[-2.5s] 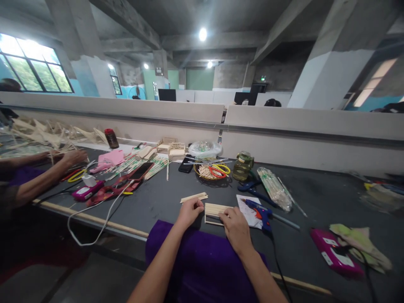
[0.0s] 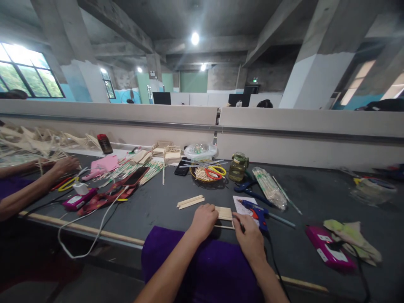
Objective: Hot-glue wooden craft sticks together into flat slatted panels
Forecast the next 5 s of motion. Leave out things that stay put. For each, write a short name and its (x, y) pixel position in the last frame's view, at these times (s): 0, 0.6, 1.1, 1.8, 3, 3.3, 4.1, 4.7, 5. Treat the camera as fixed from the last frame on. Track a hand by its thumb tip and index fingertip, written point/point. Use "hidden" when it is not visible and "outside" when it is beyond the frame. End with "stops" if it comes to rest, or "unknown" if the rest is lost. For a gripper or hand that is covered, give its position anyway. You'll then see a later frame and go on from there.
blue hot glue gun: (257, 212) (258, 212) (258, 211) (265, 208) (254, 229) (254, 228) (254, 229) (254, 227) (225, 219)
thin wooden craft stick: hidden hidden hidden hidden (207, 200) (207, 200) (206, 200) (205, 200) (197, 192)
left hand: (217, 217)/(215, 220) (217, 219)/(215, 222) (218, 219)/(215, 221) (217, 219)/(215, 221) (204, 203)/(207, 206) (204, 203)/(207, 205) (204, 202)/(207, 205) (203, 201)/(205, 204) (196, 196)/(197, 198)
right hand: (238, 220)/(235, 215) (257, 220)/(262, 227) (261, 215)/(264, 217) (260, 216)/(267, 213) (250, 236)/(253, 247) (249, 235)/(253, 245) (250, 236)/(253, 245) (249, 235)/(251, 244) (223, 227)/(226, 238)

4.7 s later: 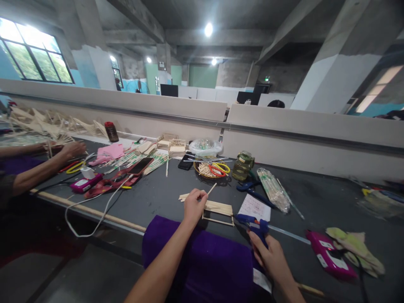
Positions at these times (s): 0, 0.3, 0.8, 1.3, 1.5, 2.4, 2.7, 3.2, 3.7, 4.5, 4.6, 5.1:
blue hot glue gun: (255, 226) (226, 214) (220, 214) (220, 214) (220, 215) (229, 213) (262, 206) (261, 212) stops
thin wooden craft stick: (207, 194) (200, 186) (200, 186) (200, 186) (200, 186) (201, 188) hidden hidden hidden hidden hidden hidden
left hand: (205, 195)/(207, 198) (199, 190)/(199, 192) (198, 190)/(199, 192) (198, 191)/(199, 193) (198, 191)/(200, 192) (199, 192)/(202, 194) (212, 203)/(214, 206) (217, 213)/(217, 214) (217, 212)/(216, 215) (197, 195)/(201, 192) (197, 197)/(202, 193) (202, 204)/(207, 198)
right hand: (249, 232)/(249, 241) (224, 222)/(226, 233) (216, 219)/(219, 230) (217, 219)/(218, 226) (217, 219)/(218, 226) (225, 217)/(222, 226) (256, 207)/(254, 215) (266, 213)/(269, 213) (247, 218)/(244, 214) (227, 222)/(221, 215) (220, 222)/(215, 214) (222, 221)/(216, 217)

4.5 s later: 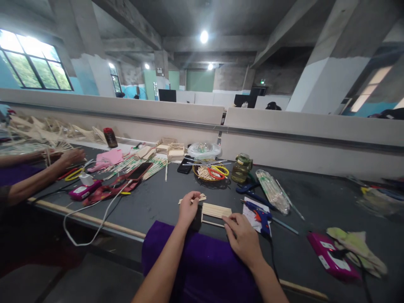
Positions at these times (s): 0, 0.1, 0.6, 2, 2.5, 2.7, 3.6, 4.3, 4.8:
left hand: (197, 199)/(201, 196) (196, 200)/(202, 197) (202, 208)/(207, 202) (207, 213)/(209, 203) (213, 217)/(214, 205) (213, 217)/(215, 205) (213, 215)/(214, 202) (211, 209)/(213, 203) (194, 195)/(196, 194)
right hand: (228, 225)/(222, 218) (220, 225)/(215, 218) (222, 224)/(217, 220) (247, 219)/(243, 209) (239, 226)/(241, 213) (236, 228)/(239, 212) (235, 220)/(245, 206) (242, 221)/(242, 211) (216, 226)/(214, 216)

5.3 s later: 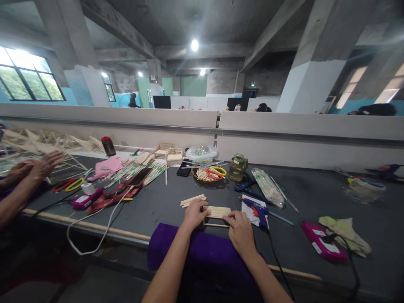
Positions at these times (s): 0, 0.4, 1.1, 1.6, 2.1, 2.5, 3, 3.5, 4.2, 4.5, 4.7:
slatted wooden stick panel: (217, 216) (217, 216) (219, 217) (217, 213) (216, 202) (218, 204) (217, 209) (217, 216) stops
left hand: (208, 212)/(209, 206) (209, 213)/(210, 211) (205, 208)/(210, 207) (205, 212)/(209, 210) (210, 204)/(210, 203) (212, 207)/(209, 208) (209, 204)/(209, 203) (206, 199)/(209, 201) (192, 203)/(194, 204) stops
right hand: (233, 224)/(222, 219) (232, 225)/(220, 220) (230, 225)/(236, 206) (226, 207)/(238, 198) (224, 200)/(224, 193) (226, 202)/(225, 199) (227, 211)/(226, 213) (226, 223)/(225, 226) (225, 222)/(226, 227) (226, 221)/(226, 226) (230, 217)/(229, 220)

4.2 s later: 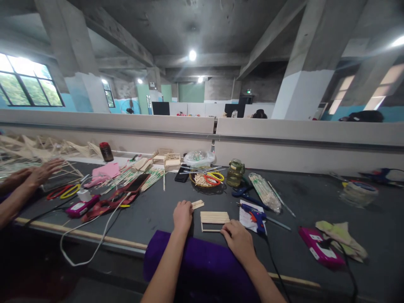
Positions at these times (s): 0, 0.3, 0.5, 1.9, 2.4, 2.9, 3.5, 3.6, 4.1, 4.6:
blue hot glue gun: (256, 215) (256, 215) (256, 215) (258, 216) (247, 216) (234, 216) (220, 219) stops
left hand: (191, 209)/(192, 211) (190, 208)/(192, 211) (189, 208)/(191, 210) (200, 209)/(201, 210) (199, 207)/(201, 207) (200, 205)/(200, 210) stops
right hand: (223, 229)/(224, 233) (224, 227)/(224, 232) (228, 223)/(227, 227) (258, 222)/(262, 230) unknown

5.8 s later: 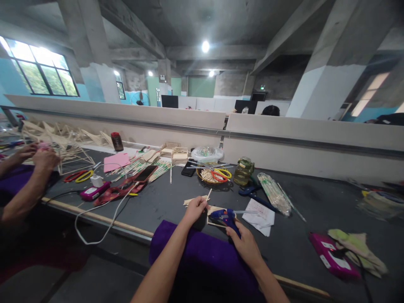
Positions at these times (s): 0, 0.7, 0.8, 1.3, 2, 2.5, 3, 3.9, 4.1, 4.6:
blue hot glue gun: (226, 218) (226, 218) (226, 218) (226, 218) (260, 226) (262, 229) stops
right hand: (228, 227)/(227, 219) (229, 228)/(227, 219) (229, 228)/(227, 219) (229, 227)/(227, 221) (261, 237)/(258, 243) (264, 241)/(261, 246) (262, 240)/(260, 235) stops

